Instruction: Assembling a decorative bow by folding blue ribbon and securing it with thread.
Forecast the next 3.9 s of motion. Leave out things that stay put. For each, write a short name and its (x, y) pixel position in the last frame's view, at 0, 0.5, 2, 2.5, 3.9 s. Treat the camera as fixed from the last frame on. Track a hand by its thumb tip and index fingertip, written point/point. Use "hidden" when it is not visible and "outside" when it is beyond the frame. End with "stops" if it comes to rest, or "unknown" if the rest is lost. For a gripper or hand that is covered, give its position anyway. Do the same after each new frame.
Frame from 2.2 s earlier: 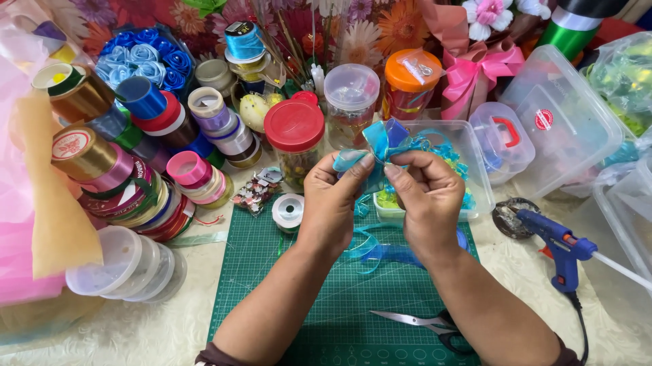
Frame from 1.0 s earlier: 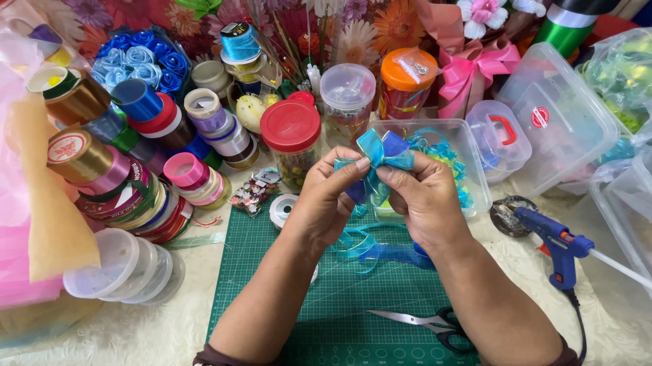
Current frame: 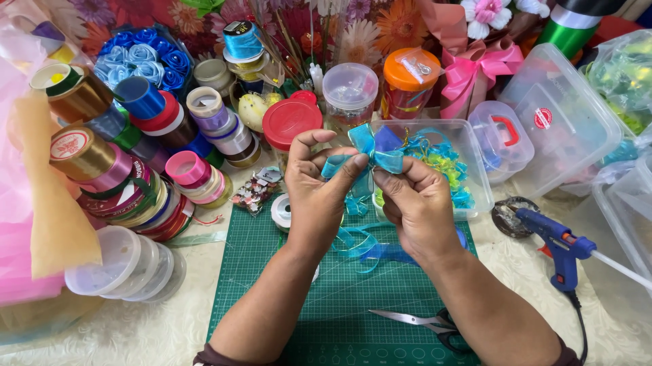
blue ribbon bow: (370, 157) (377, 159) (372, 161) (361, 166) (371, 186)
left hand: (361, 157)/(330, 134) (373, 167)/(343, 133) (369, 162)/(368, 157) (354, 170)/(357, 168) (370, 203)/(367, 205)
right hand: (375, 171)/(377, 172) (380, 169)/(379, 176) (374, 174)/(369, 174) (387, 188)/(399, 136) (375, 189)/(376, 198)

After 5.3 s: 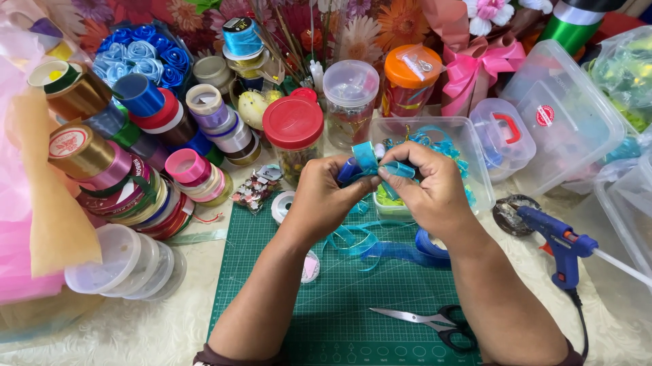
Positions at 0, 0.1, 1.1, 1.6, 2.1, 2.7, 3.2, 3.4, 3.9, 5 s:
blue ribbon bow: (373, 168) (373, 167) (90, 132) (143, 117) (340, 143) (370, 156) stops
needle with white thread: hidden hidden (305, 132) (360, 135) (361, 173) hidden hidden hidden hidden hidden
left hand: (375, 181)/(372, 185) (382, 180)/(380, 183) (106, 134)/(110, 131) (151, 125)/(159, 119) (335, 149)/(336, 150) (365, 162)/(364, 163) (371, 163)/(367, 163) (369, 163)/(368, 166) stops
right hand: (383, 167)/(379, 165) (387, 173)/(383, 170) (498, 132)/(493, 128) (556, 113)/(563, 122) (376, 182)/(373, 173) (374, 174)/(376, 172) (379, 172)/(380, 172) (379, 173)/(381, 173) (371, 171)/(373, 176) (376, 172)/(380, 175)

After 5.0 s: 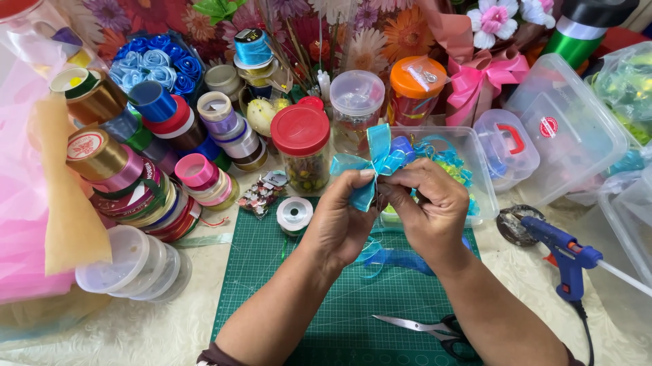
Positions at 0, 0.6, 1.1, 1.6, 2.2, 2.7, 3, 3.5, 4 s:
blue ribbon bow: (375, 168) (383, 168) (386, 167) (385, 171) (348, 147) (241, 119) (264, 124) (375, 167) (376, 167)
needle with white thread: hidden hidden hidden hidden (424, 207) (430, 198) (445, 208) hidden hidden
left hand: (372, 174)/(371, 177) (383, 177)/(379, 169) (385, 179)/(382, 171) (389, 181)/(383, 185) (344, 155)/(342, 154) (247, 126)/(241, 125) (269, 133)/(264, 129) (373, 171)/(373, 172) (376, 172)/(370, 179)
right hand: (379, 180)/(383, 183) (385, 180)/(386, 184) (386, 186)/(405, 178) (392, 179)/(396, 177) (529, 254)/(525, 247) unknown

